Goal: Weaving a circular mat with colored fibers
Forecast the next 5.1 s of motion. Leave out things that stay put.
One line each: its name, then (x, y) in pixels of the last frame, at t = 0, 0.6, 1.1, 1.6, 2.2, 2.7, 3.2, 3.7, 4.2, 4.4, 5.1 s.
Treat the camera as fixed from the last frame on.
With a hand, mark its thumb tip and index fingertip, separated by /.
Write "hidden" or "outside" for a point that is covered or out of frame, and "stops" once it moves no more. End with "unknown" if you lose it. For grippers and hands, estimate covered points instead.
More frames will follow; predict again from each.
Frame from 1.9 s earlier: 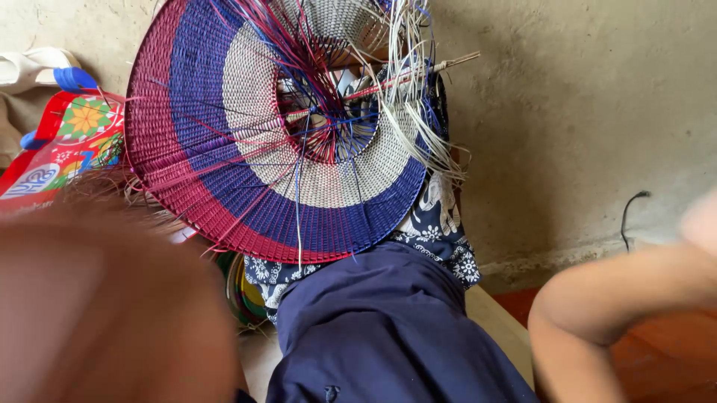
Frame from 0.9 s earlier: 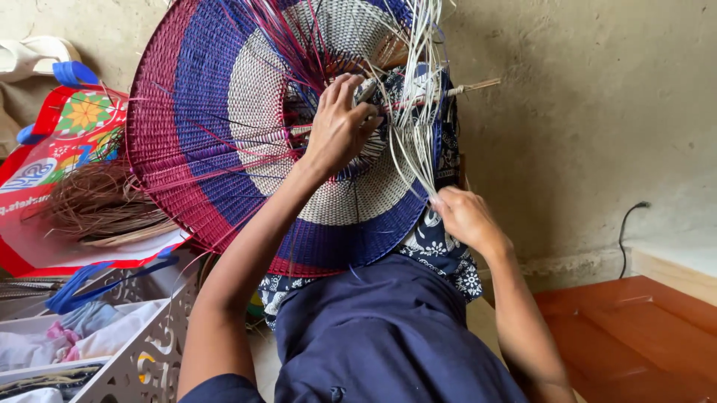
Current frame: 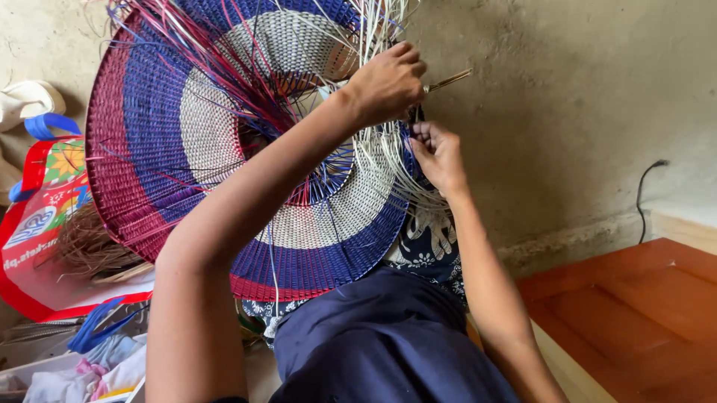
left hand: (406, 98)/(399, 95) (408, 80)/(397, 96) (413, 84)/(392, 100) (410, 108)/(396, 102) (390, 110)/(386, 128) (394, 122)/(396, 136) (400, 105)/(394, 102) (405, 109)/(401, 106) (406, 111)/(402, 105) (408, 112)/(403, 106) (402, 106)/(401, 104)
right hand: (411, 145)/(410, 134) (411, 148)/(408, 130) (409, 150)/(406, 131) (423, 126)/(427, 139) (601, 91)/(596, 92) (420, 131)/(417, 142) (425, 123)/(419, 117) (409, 134)/(417, 116) (412, 135)/(416, 121) stops

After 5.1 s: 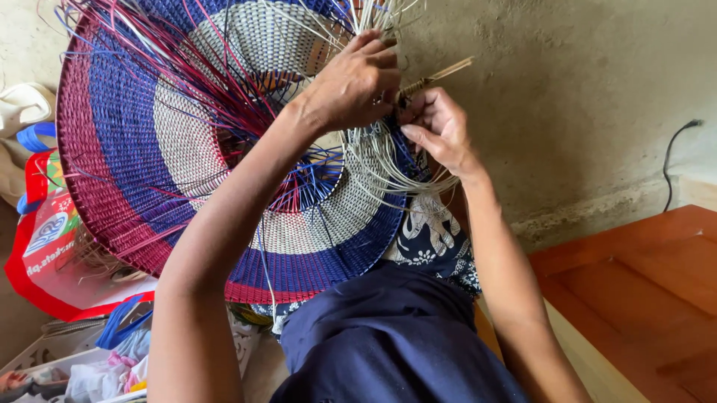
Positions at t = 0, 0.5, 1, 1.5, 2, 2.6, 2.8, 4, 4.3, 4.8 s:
left hand: (387, 101)/(385, 99) (385, 108)/(382, 101) (382, 110)/(384, 111) (381, 132)/(389, 132) (385, 138)/(393, 132) (391, 128)/(386, 123) (402, 120)/(384, 121) (390, 99)/(405, 81) (391, 125)/(404, 90) (400, 129)/(405, 91)
right hand: (400, 134)/(409, 117) (400, 128)/(406, 122) (419, 134)/(419, 143) (408, 125)/(413, 144) (421, 125)/(420, 128) (344, 203)/(345, 203) (404, 140)/(399, 132) (412, 129)/(406, 132) (445, 109)/(437, 112) (519, 75)/(511, 65)

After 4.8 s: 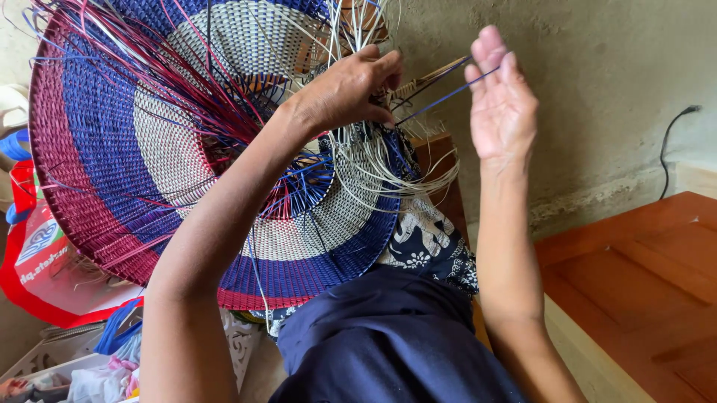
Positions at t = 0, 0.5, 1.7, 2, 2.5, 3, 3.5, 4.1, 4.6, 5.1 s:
circular woven mat with red, blue and cream bands: (226, 139) (228, 138) (224, 139) (221, 141) (223, 143) (216, 147) (217, 150) (216, 151) stops
left hand: (388, 122)/(392, 82) (380, 99)/(383, 84) (378, 118)/(390, 74) (378, 116)/(392, 77) (398, 117)/(392, 79) (374, 116)/(393, 80) (379, 119)/(389, 90) (384, 105)/(395, 74) (375, 111)/(392, 80) (381, 118)/(388, 93)
right hand: (508, 62)/(499, 52) (322, 226)/(311, 227) (401, 118)/(404, 124) (444, 79)/(446, 93) (311, 290)/(318, 287) (400, 127)/(397, 123) (397, 140)/(395, 135) (400, 140)/(388, 119) (404, 131)/(401, 124) (475, 141)/(474, 139)

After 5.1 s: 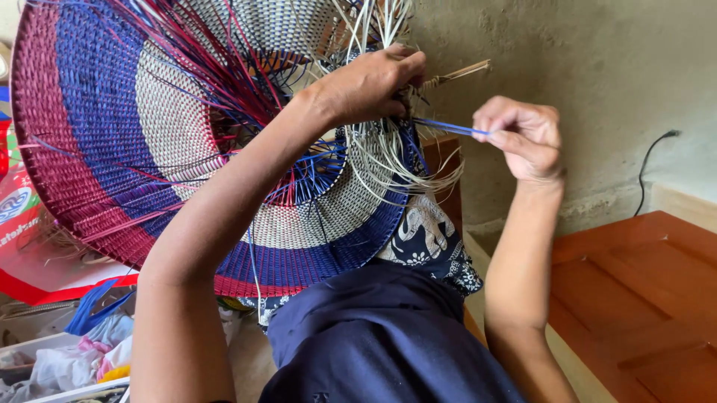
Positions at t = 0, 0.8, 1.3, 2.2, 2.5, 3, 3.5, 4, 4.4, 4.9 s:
circular woven mat with red, blue and cream bands: (224, 128) (224, 137) (225, 133) (228, 132) (235, 140) (233, 136) (226, 138) (248, 135) (261, 142) (266, 150)
left hand: (401, 107)/(412, 83) (445, 100)/(380, 122) (394, 113)/(390, 115) (415, 114)/(393, 131) (367, 134)/(358, 134) (332, 146)/(326, 144) (321, 144)/(315, 147) (293, 152)/(288, 152) (284, 159)/(281, 158) (289, 164)/(284, 167)
right hand: (498, 139)/(497, 136) (522, 254)/(531, 251) (415, 142)/(413, 133) (393, 135)/(391, 134) (398, 137)/(410, 116) (400, 135)/(406, 118) (402, 133)/(411, 108) (429, 117)/(435, 91) (439, 90)/(440, 65) (427, 76)/(427, 53)

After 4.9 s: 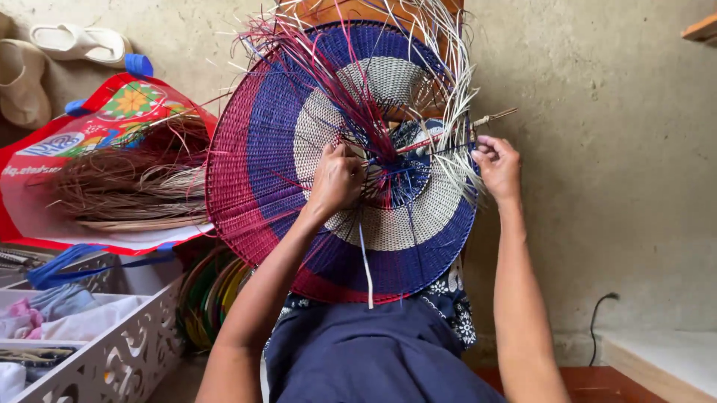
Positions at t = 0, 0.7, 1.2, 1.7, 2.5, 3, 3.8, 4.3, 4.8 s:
left hand: (359, 174)/(355, 175) (362, 170)/(358, 172) (346, 163)/(344, 166) (334, 163)/(328, 164) (331, 170)/(325, 172) (332, 172)/(326, 172) (328, 171)/(323, 172) (269, 158)/(270, 162) (329, 154)/(327, 155)
right hand: (472, 152)/(477, 137) (438, 164)/(431, 151) (436, 164)/(427, 153) (436, 163)/(427, 153) (436, 161)/(430, 146) (437, 161)/(427, 150) (369, 162)/(367, 154) (370, 148)/(362, 143) (366, 139)/(363, 139)

